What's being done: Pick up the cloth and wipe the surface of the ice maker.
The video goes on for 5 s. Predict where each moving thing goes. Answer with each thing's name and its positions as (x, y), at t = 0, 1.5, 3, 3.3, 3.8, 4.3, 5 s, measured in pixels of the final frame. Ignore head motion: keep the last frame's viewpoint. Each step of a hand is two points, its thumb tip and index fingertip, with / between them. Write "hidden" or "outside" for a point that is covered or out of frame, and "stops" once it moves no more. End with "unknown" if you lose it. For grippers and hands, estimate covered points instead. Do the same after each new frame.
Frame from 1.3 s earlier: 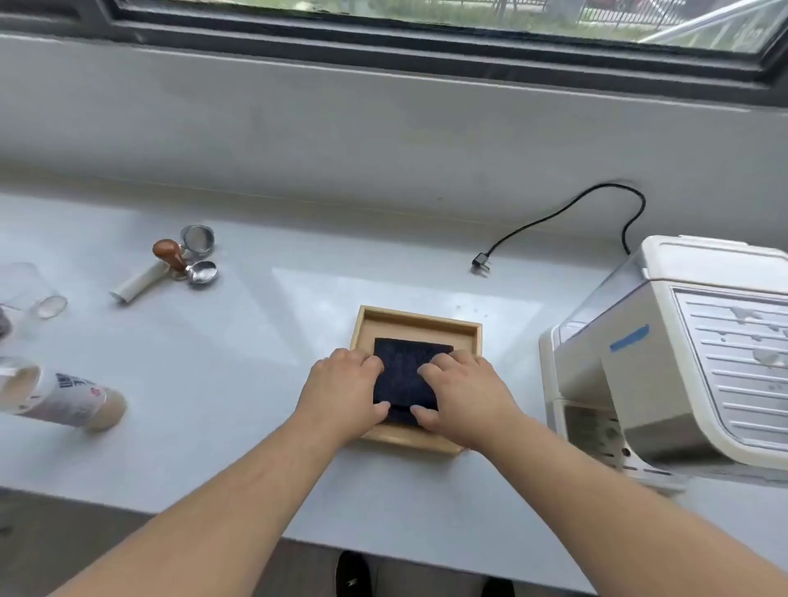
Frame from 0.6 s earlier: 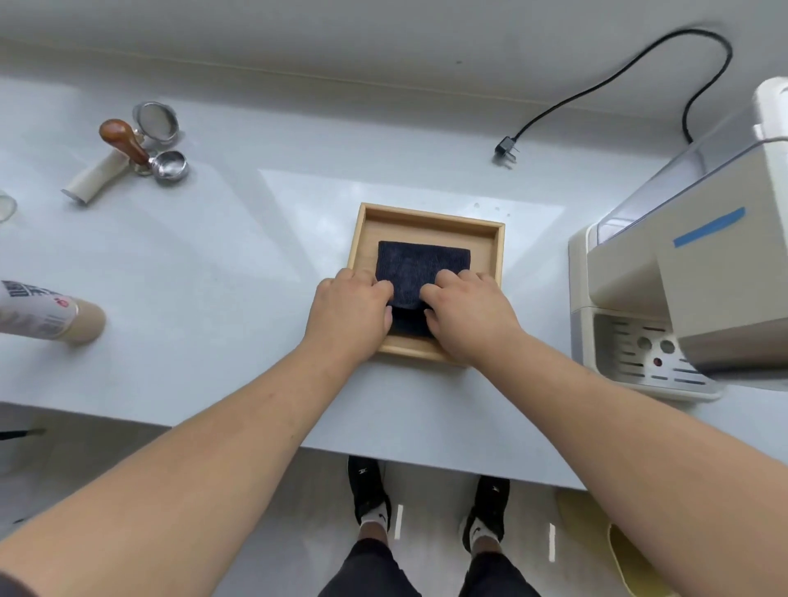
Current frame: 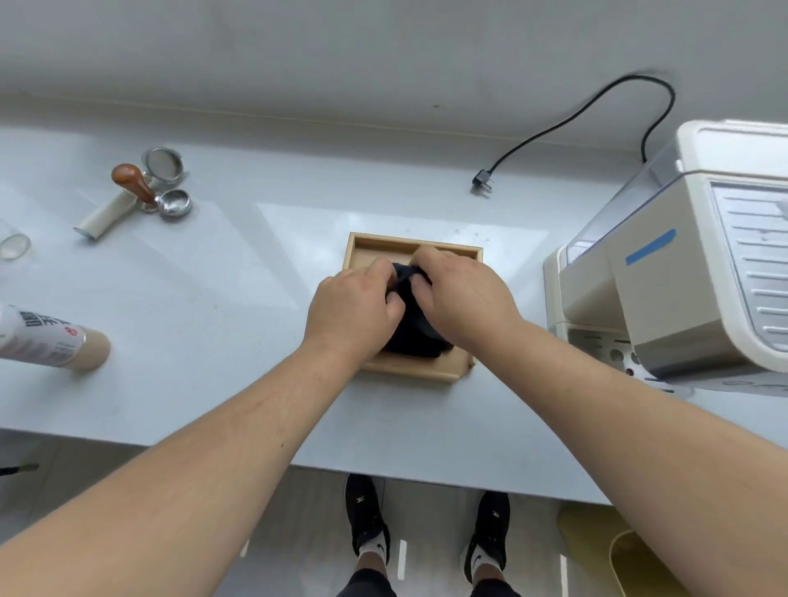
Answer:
dark navy cloth: (411, 320) outside outside (775, 192) outside outside (783, 250)

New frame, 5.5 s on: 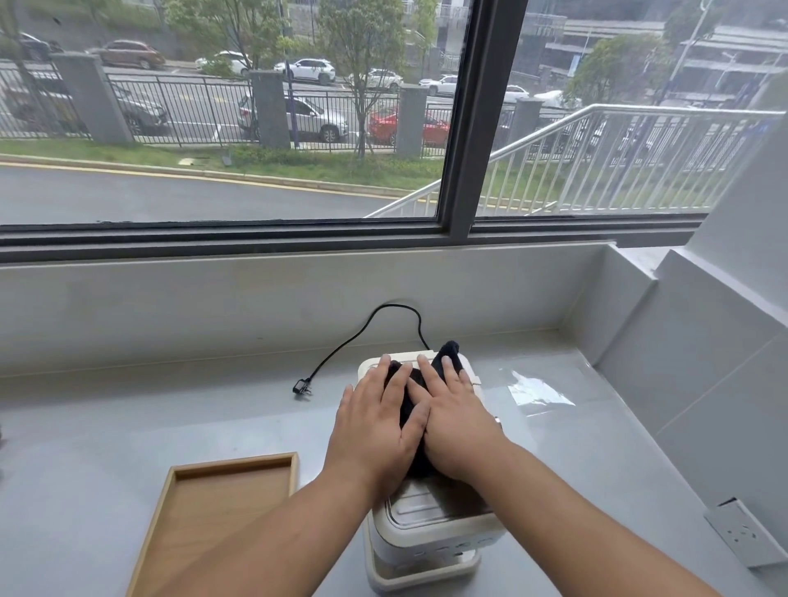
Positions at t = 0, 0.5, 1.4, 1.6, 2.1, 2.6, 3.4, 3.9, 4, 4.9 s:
dark navy cloth: (416, 400) (418, 480) (447, 470) (452, 428) (441, 384) (435, 379) (468, 413) (468, 464) (463, 468) (405, 477)
left hand: (421, 402)/(407, 360) (434, 422)/(430, 373) (446, 402)/(424, 370) (442, 398)/(423, 369) (454, 413)/(424, 373) (461, 425)/(422, 371) (455, 427)/(428, 378) (425, 413)/(425, 379) (424, 412)/(426, 381) (389, 410)/(391, 413)
right hand: (415, 416)/(401, 363) (417, 469)/(395, 414) (470, 460)/(458, 406) (470, 424)/(463, 378) (464, 372)/(459, 344) (455, 380)/(443, 344) (484, 455)/(477, 408) (482, 496)/(472, 456) (478, 503)/(468, 461) (367, 528)/(366, 487)

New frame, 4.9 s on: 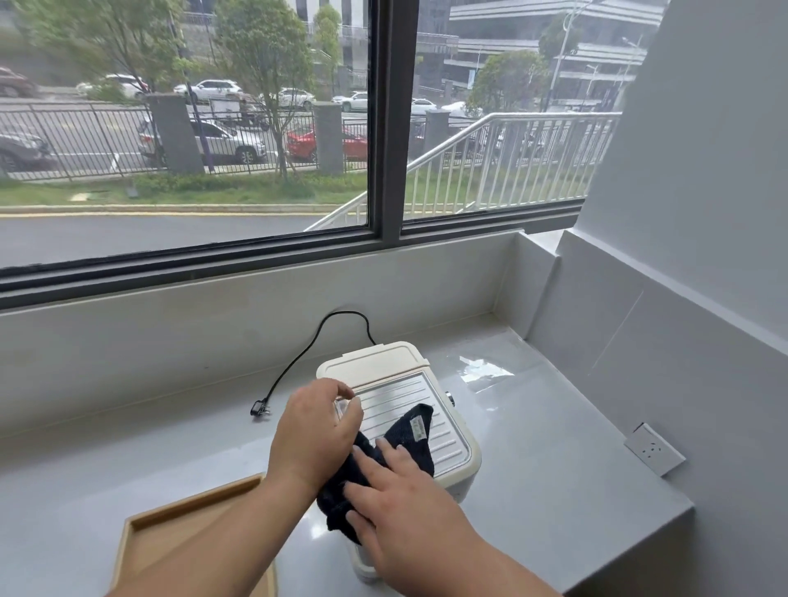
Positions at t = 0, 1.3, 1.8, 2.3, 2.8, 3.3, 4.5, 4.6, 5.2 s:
dark navy cloth: (376, 455) (327, 425) (314, 380) (319, 431) (321, 454) (330, 504) (383, 586) (386, 587) (416, 558)
left hand: (352, 400)/(354, 403) (316, 417)/(323, 424) (311, 380)/(314, 371) (323, 431)/(330, 422) (330, 461)/(331, 450) (344, 513)/(339, 505) (376, 560)/(372, 562) (380, 560)/(374, 562) (415, 560)/(424, 567)
right hand: (348, 506)/(341, 474) (382, 440)/(375, 397) (375, 445)/(370, 394) (373, 446)/(369, 396) (375, 445)/(371, 395) (375, 444)/(372, 394) (477, 484)/(475, 473) (473, 538)/(470, 530) outside/(420, 572)

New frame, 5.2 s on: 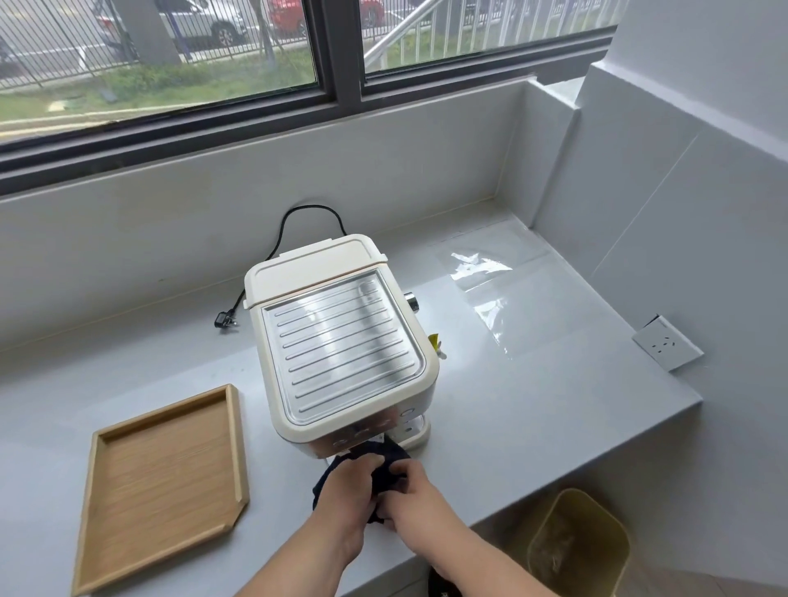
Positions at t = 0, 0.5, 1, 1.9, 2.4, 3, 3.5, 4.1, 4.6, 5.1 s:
dark navy cloth: (379, 465) (361, 464) (405, 456) (428, 421) (437, 411) (419, 362) (408, 309) (365, 241) (298, 265) (346, 332)
left hand: (378, 467)/(388, 473) (482, 449)/(460, 418) (444, 324)/(407, 263) (396, 320)/(351, 267) (394, 320)/(352, 265) (395, 321)/(354, 265) (397, 319)/(352, 264) (396, 319)/(351, 266) (360, 303)/(322, 301) (284, 280)/(273, 283)
right hand: (384, 506)/(385, 477) (434, 431)/(408, 433) (433, 442)/(444, 419) (438, 387)/(436, 380) (425, 386)/(420, 375) (403, 330)/(397, 330) (389, 277)/(382, 276) (363, 222)/(351, 216) (293, 266)/(272, 269) (273, 305)/(264, 308)

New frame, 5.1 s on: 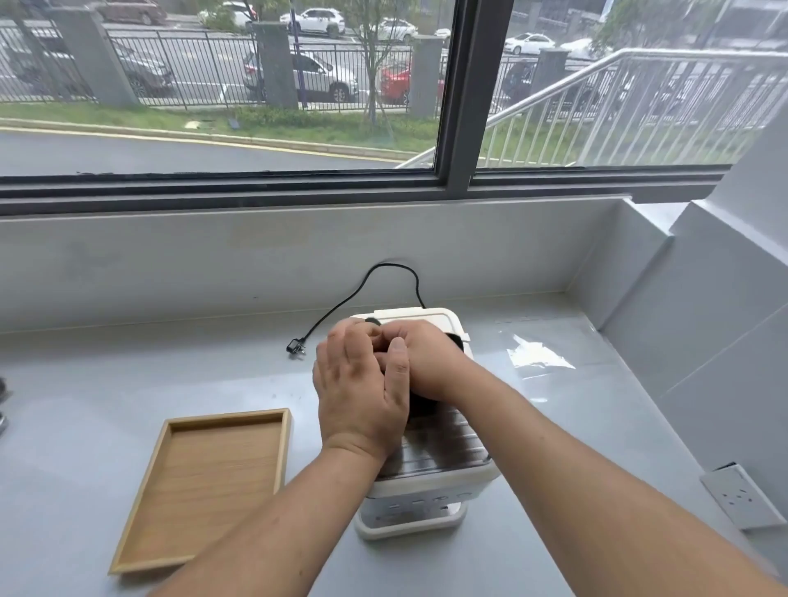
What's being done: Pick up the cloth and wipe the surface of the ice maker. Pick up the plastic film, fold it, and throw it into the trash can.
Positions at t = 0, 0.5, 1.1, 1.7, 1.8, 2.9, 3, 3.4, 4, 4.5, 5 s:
dark navy cloth: (425, 400) (408, 452) (429, 403) stops
clear plastic film: (545, 369) (545, 369) (545, 369) (545, 369) (545, 369) (545, 369) (545, 369) (545, 369) (545, 369) (553, 388) (574, 379)
left hand: (392, 344)/(375, 340) (403, 368)/(396, 355) (398, 405)/(386, 313) (485, 453)/(475, 325) (504, 461)/(494, 333) (639, 424)/(611, 343) (640, 419)/(613, 341) (671, 434)/(633, 367) (608, 448)/(579, 402) (579, 441)/(566, 425) (597, 417)/(589, 419)
right hand: (369, 359)/(365, 362) (384, 403)/(368, 406) (404, 397)/(433, 325) (501, 436)/(561, 346) (524, 445)/(586, 355) (650, 422)/(687, 367) (651, 421)/(682, 369) (650, 422)/(673, 380) (628, 443)/(643, 412) (618, 446)/(627, 414) (645, 457)/(639, 423)

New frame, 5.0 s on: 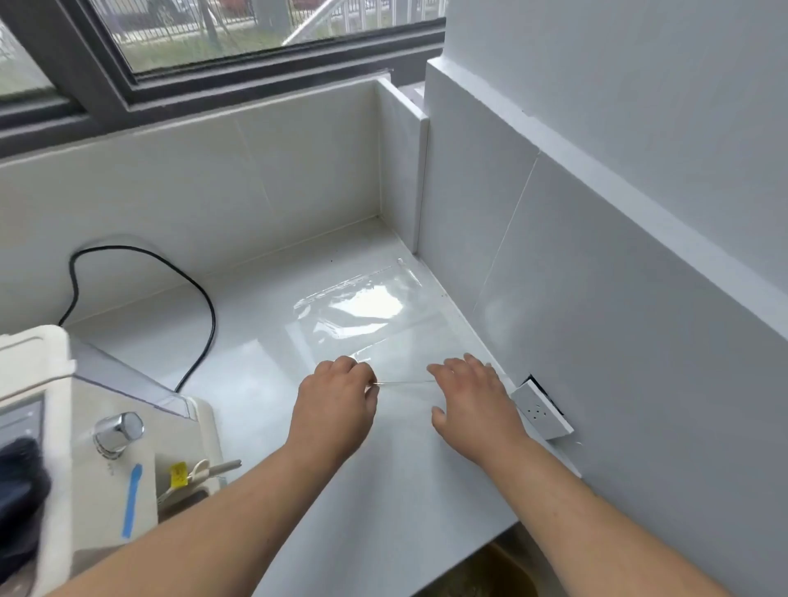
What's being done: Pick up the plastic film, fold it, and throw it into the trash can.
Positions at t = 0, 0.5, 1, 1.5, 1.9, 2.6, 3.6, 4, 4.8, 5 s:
clear plastic film: (376, 326) (396, 350) (382, 359) (383, 339) (329, 375) (279, 466) (488, 523) (568, 516) outside outside
left hand: (369, 381)/(367, 384) (345, 362)/(329, 343) (258, 426)/(244, 272) (62, 367)/outside outside unknown
right hand: (435, 406)/(432, 365) (458, 342)/(450, 352) (463, 343)/(433, 337) unknown

